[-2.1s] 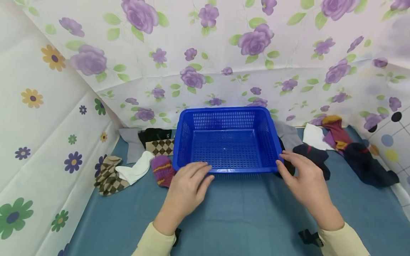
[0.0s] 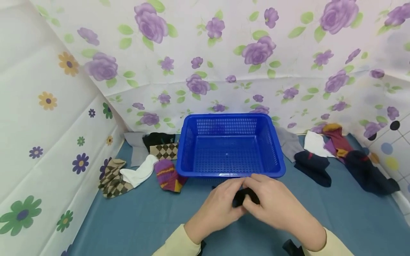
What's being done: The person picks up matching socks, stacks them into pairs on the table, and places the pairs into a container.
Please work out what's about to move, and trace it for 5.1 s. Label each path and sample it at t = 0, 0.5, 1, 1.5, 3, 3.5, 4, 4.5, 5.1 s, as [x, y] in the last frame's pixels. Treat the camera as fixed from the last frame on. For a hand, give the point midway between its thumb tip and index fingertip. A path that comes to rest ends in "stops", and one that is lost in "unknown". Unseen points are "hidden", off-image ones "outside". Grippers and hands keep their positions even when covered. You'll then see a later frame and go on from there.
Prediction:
black sock with white COTTON lettering: [243, 196] [247, 190] [246, 193] [241, 198] [233, 200] stops
left hand: [247, 190] [238, 189] [219, 187] [207, 184] [203, 186] [210, 193] [209, 194] [209, 194] [179, 163]
right hand: [242, 194] [247, 181] [262, 180] [265, 192] [257, 189] [249, 196] [251, 198] [252, 195] [278, 180]

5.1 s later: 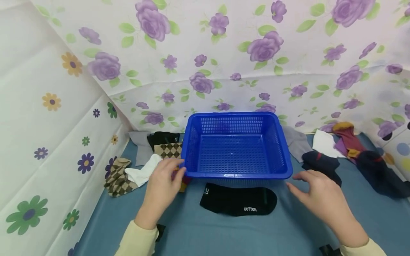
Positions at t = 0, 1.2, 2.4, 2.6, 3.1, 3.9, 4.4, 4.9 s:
black sock with white COTTON lettering: [163, 138] [172, 136] [168, 138] [165, 136] [167, 126] [234, 164] [253, 188] [249, 182]
left hand: [183, 163] [171, 131] [160, 131] [158, 125] [156, 112] [217, 151] [250, 181] [254, 175]
right hand: [285, 182] [287, 181] [282, 182] [282, 187] [279, 190] [259, 178] [249, 185] [245, 185]

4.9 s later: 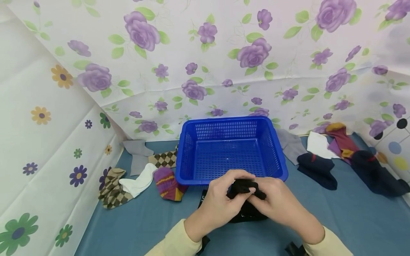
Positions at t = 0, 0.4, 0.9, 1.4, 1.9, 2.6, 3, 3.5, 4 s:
black sock with white COTTON lettering: [244, 188] [250, 193] [257, 183] [245, 179] [243, 180] [235, 199] [236, 204] stops
left hand: [249, 181] [248, 186] [232, 193] [216, 182] [210, 176] [201, 186] [203, 193] [200, 196] [204, 194]
right hand: [240, 191] [244, 182] [264, 165] [273, 161] [268, 165] [260, 190] [262, 195] stops

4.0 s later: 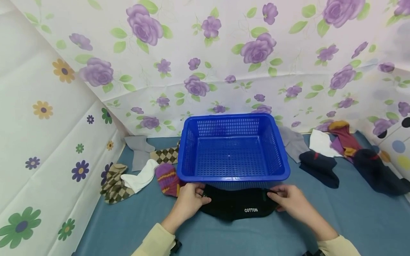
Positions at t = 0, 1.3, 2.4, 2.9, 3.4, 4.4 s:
right hand: [263, 191] [255, 199] [262, 194] [263, 197] [260, 200] [262, 193]

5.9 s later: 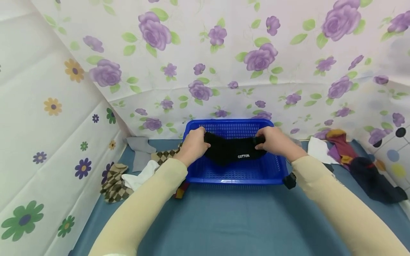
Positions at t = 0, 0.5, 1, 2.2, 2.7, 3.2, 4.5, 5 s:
left hand: [206, 138] [206, 140] [208, 144] [208, 143] [208, 151] [211, 145] [221, 167] [225, 183]
right hand: [252, 142] [246, 137] [250, 144] [247, 149] [248, 151] [246, 150] [246, 168] [251, 183]

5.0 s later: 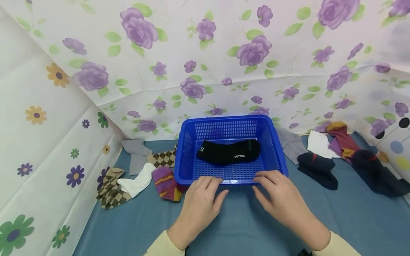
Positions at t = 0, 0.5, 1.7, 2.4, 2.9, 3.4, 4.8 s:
light gray sock: [291, 144] [291, 144] [282, 136] [284, 139] [286, 124] [252, 150] [229, 196]
left hand: [222, 185] [222, 194] [219, 199] [219, 202] [223, 200] [229, 191] [233, 183]
right hand: [249, 184] [252, 186] [272, 137] [278, 140] [288, 124] [252, 152] [221, 195]

